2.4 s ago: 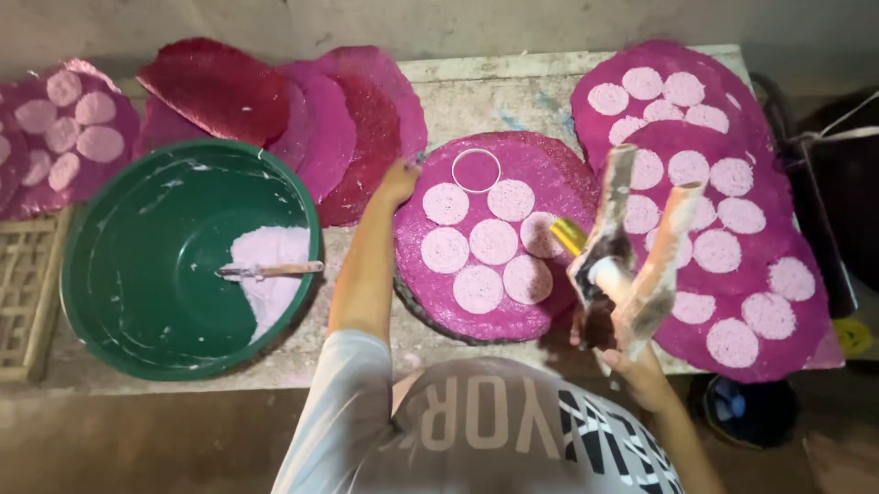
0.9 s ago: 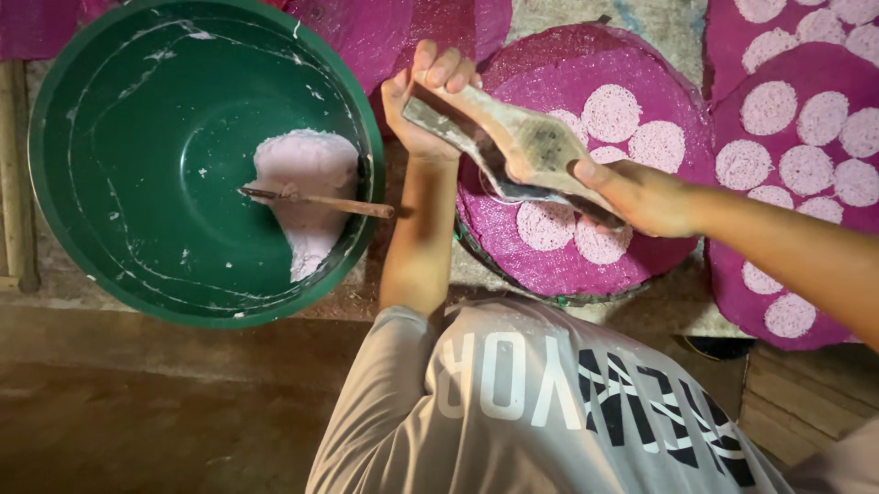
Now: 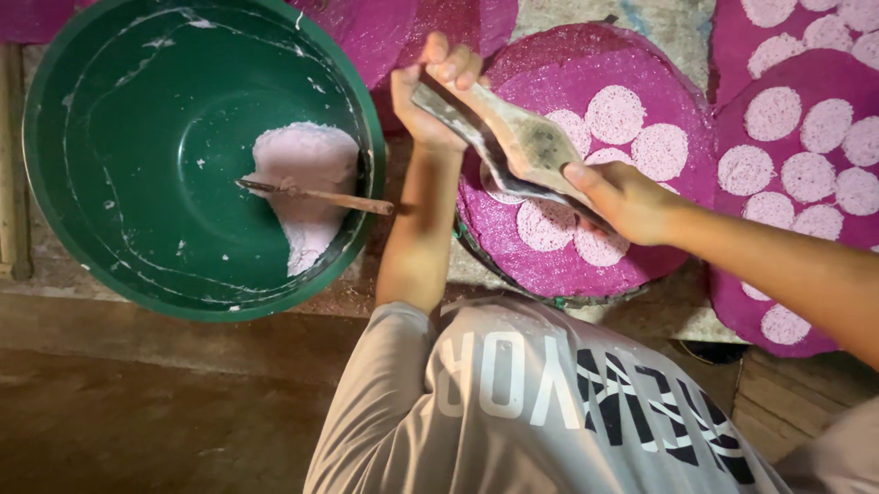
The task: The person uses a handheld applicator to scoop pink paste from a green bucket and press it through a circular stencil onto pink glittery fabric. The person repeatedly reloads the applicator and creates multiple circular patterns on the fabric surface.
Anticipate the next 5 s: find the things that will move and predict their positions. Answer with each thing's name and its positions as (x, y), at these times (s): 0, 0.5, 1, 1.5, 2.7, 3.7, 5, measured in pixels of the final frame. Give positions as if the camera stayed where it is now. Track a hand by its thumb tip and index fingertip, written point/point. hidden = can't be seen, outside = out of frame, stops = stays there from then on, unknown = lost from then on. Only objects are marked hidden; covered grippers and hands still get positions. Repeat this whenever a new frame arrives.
wooden hand press with brass nozzle: (522, 151) (533, 134) (495, 20) (371, 29) (438, 41) stops
round pink fabric mat with paste circles: (582, 165) (582, 165) (582, 165) (582, 165) (606, 191) (827, 269) (835, 250)
white ring stencil: (507, 176) (507, 176) hidden hidden hidden hidden (462, 256)
left hand: (418, 69)/(433, 68) (420, 51)/(444, 44) (415, 140)/(426, 129) (517, 216)/(492, 141) (520, 172)/(526, 137) (774, 170)/(765, 160) (479, 282)/(479, 274)
right hand: (575, 167)/(581, 218) (581, 147)/(585, 192) (520, 70)/(531, 40) (414, 45)/outside (715, 228)/(745, 211) outside (630, 193)/(613, 192)

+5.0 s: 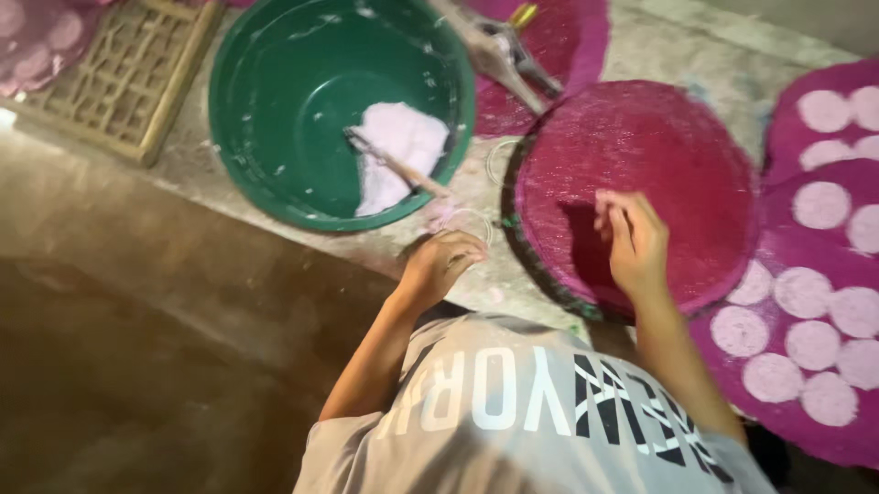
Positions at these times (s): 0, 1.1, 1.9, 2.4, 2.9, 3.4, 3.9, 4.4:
wooden hand press with brass nozzle: (500, 52) (662, 76) (619, 189) (582, 181) (572, 169) (607, 144) (731, 156) (810, 206)
white ring stencil: (467, 231) (480, 211) (570, 200) stops
left hand: (476, 260)/(478, 252) (463, 238)/(467, 230) (500, 111)/(550, 122) (477, 126)/(507, 142) (475, 110)/(499, 129) (504, 105)/(540, 100) (567, 236)/(552, 162) (584, 247)/(561, 159)
right hand: (614, 210)/(600, 207) (677, 147)/(656, 119) (670, 198)/(670, 254) (624, 186)/(652, 236) (607, 181)/(614, 200) (650, 159)/(678, 180) (754, 225)/(695, 229) (788, 283)/(727, 268)

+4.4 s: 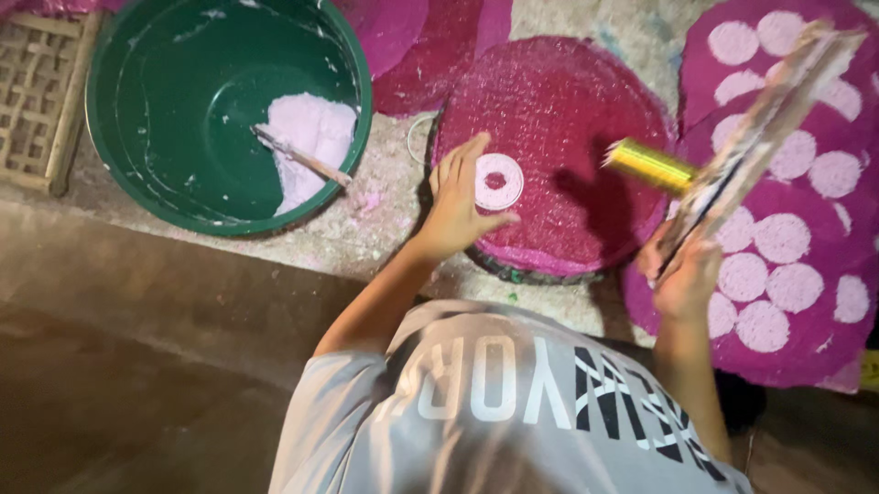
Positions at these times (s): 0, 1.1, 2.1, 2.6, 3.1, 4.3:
wooden hand press with brass nozzle: (728, 172) (97, 319) (110, 167) (17, 147) (110, 113) (527, 188)
white ring stencil: (496, 181) (473, 213) stops
wooden-handled spatula: (302, 156) (346, 223) (217, 158) (146, 134) (260, 187) (260, 187)
left hand: (520, 226)/(488, 135) (94, 344)/(142, 311) (141, 182)/(91, 128) (62, 141)/outside (153, 156)/(151, 130) (381, 91)/(452, 77)
right hand: (714, 248)/(660, 235) (286, 243)/(273, 211) (201, 192)/(193, 177) (158, 182)/(127, 147) (206, 164)/(187, 116) (600, 202)/(584, 258)

